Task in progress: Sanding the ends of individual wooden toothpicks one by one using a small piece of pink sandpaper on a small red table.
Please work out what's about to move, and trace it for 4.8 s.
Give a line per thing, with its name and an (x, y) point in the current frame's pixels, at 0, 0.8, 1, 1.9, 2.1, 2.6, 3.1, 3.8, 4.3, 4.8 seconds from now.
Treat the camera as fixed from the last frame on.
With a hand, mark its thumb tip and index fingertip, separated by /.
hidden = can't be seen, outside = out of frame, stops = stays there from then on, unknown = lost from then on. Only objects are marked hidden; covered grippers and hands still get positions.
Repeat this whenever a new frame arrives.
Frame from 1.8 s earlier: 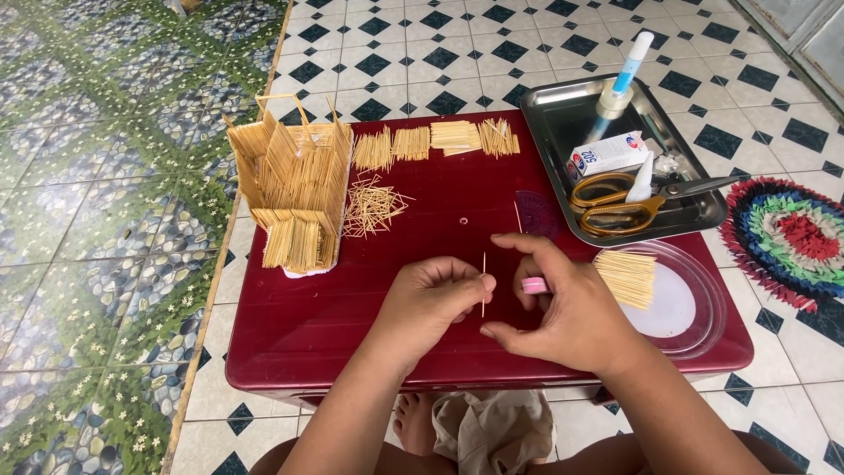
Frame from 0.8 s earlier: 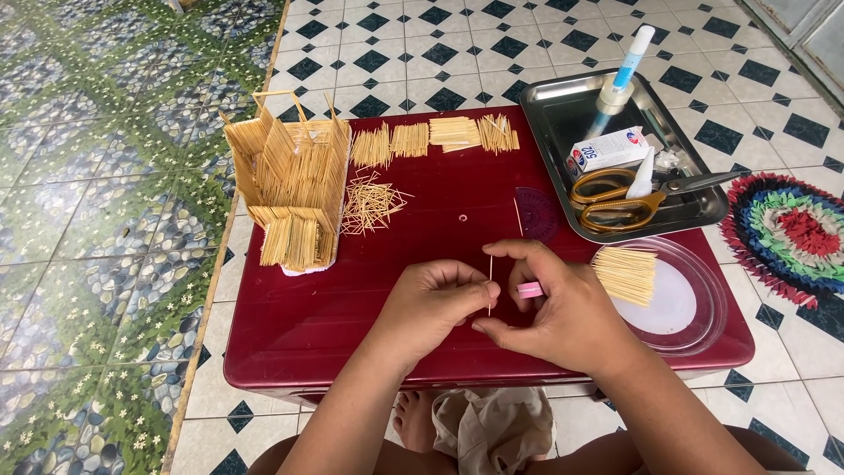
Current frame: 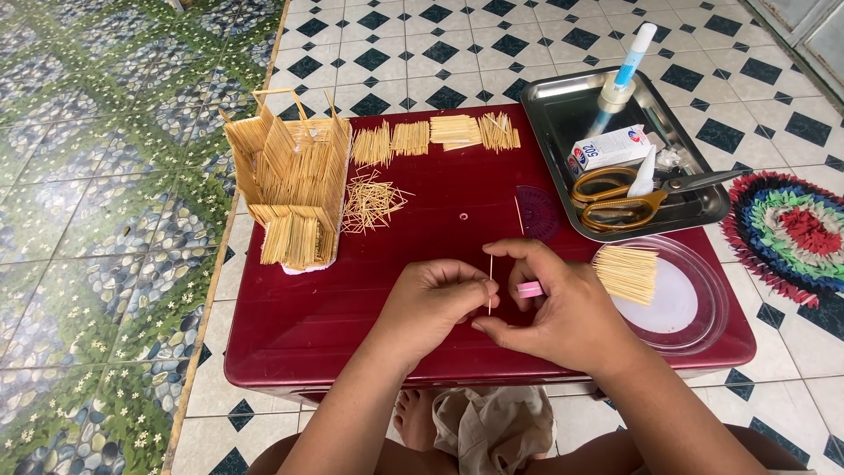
small pink sandpaper piece: (529, 289) (528, 289) (528, 288) (570, 251) (553, 232) (537, 239) (532, 238) (510, 250) stops
wooden toothpick: (491, 285) (490, 285) (489, 284) (528, 231) (533, 208) (527, 213) (504, 213) (506, 212) (516, 211) (519, 212)
left hand: (491, 289)/(497, 291) (488, 291)/(496, 292) (490, 292)/(493, 290) (477, 279)/(468, 260) (476, 277)/(472, 264) (476, 280)/(472, 272) (472, 285)/(472, 277) stops
right hand: (485, 330)/(490, 254) (485, 330)/(489, 255) (486, 330)/(488, 255) (545, 240)/(548, 236) (543, 212)/(546, 210) (535, 237)/(543, 233) (534, 246)/(533, 228) (516, 258)/(509, 233) (520, 259)/(515, 232) (524, 259)/(521, 231)

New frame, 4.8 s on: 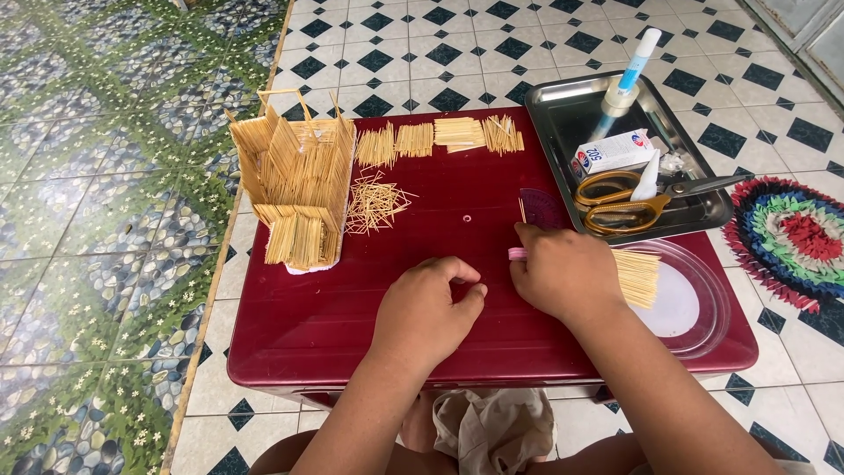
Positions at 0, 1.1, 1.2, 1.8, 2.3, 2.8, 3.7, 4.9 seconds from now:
small pink sandpaper piece: (517, 253) (666, 236) (666, 239) (658, 247) (655, 245) (649, 247) stops
right hand: (527, 262)/(524, 234) (657, 264)/(672, 267) (651, 275)/(676, 272) (649, 268)/(670, 262) (648, 271)/(665, 260) (643, 270)/(660, 262) (640, 270)/(656, 262) (637, 270)/(653, 258)

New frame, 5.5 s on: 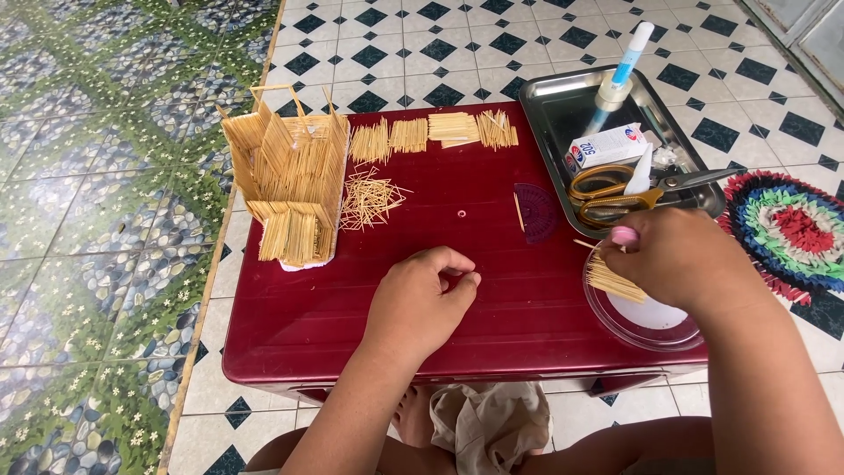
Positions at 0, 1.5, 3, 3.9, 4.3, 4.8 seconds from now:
small pink sandpaper piece: (624, 236) (518, 251) (515, 237) (499, 245) (519, 229) (500, 248)
wooden toothpick: (591, 245) (472, 272) (485, 263) (482, 266) (485, 270) (475, 262)
left hand: (471, 282)/(467, 275) (470, 253)/(477, 261) (474, 274)/(488, 282) (477, 279)/(483, 285) (476, 286)/(481, 282) (474, 274)/(477, 276)
right hand: (613, 253)/(623, 257) (520, 252)/(506, 252) (533, 238)/(520, 262) (511, 251)/(500, 270) (533, 232)/(509, 239) (519, 253)/(502, 272)

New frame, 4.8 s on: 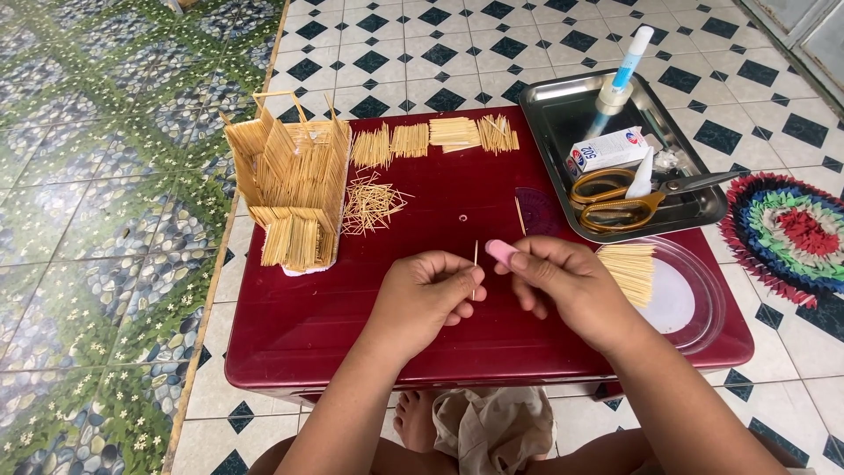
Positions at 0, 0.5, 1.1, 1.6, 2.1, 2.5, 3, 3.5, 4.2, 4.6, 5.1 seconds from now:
small pink sandpaper piece: (501, 251) (490, 274) (486, 272) (486, 276) (496, 275) (539, 243) (527, 275) (526, 274) (519, 280) stops
wooden toothpick: (476, 264) (489, 271) (486, 272) (482, 272) (486, 270) (479, 274) (481, 269) (488, 273) (486, 278) stops
left hand: (476, 276)/(479, 279) (486, 291)/(486, 287) (480, 286)/(484, 291) (469, 281)/(484, 293) (474, 281)/(487, 291) (476, 281)/(484, 284) (481, 271)/(485, 275) (490, 275)/(492, 279) stops
right hand: (521, 255)/(503, 274) (504, 276)/(501, 300) (502, 275)/(494, 294) (504, 276)/(498, 295) (514, 276)/(507, 297) (536, 250)/(533, 239) (490, 317)/(494, 237) (488, 316)/(489, 240) (491, 322)/(487, 250) stops

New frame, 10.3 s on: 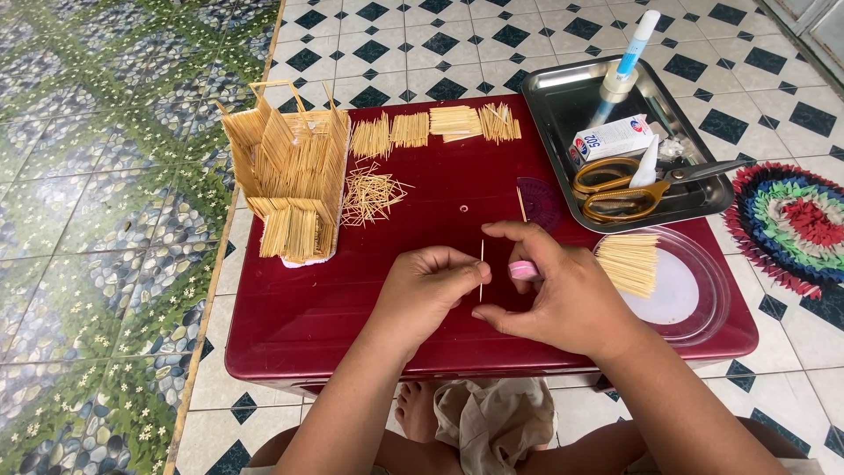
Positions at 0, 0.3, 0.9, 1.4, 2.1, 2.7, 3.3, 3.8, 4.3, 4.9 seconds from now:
small pink sandpaper piece: (522, 269) (518, 273) (515, 273) (520, 269) (519, 270) (519, 270) (511, 276) stops
left hand: (489, 269)/(487, 271) (493, 272)/(491, 274) (491, 275)/(496, 273) (486, 287)/(487, 286) (480, 289)/(489, 289) (483, 291)/(485, 290) (484, 266)/(484, 264) stops
right hand: (489, 318)/(490, 235) (490, 317)/(485, 242) (491, 316)/(484, 244) (493, 310)/(489, 238) (494, 312)/(488, 239) (493, 312)/(487, 240) (490, 321)/(481, 246) stops

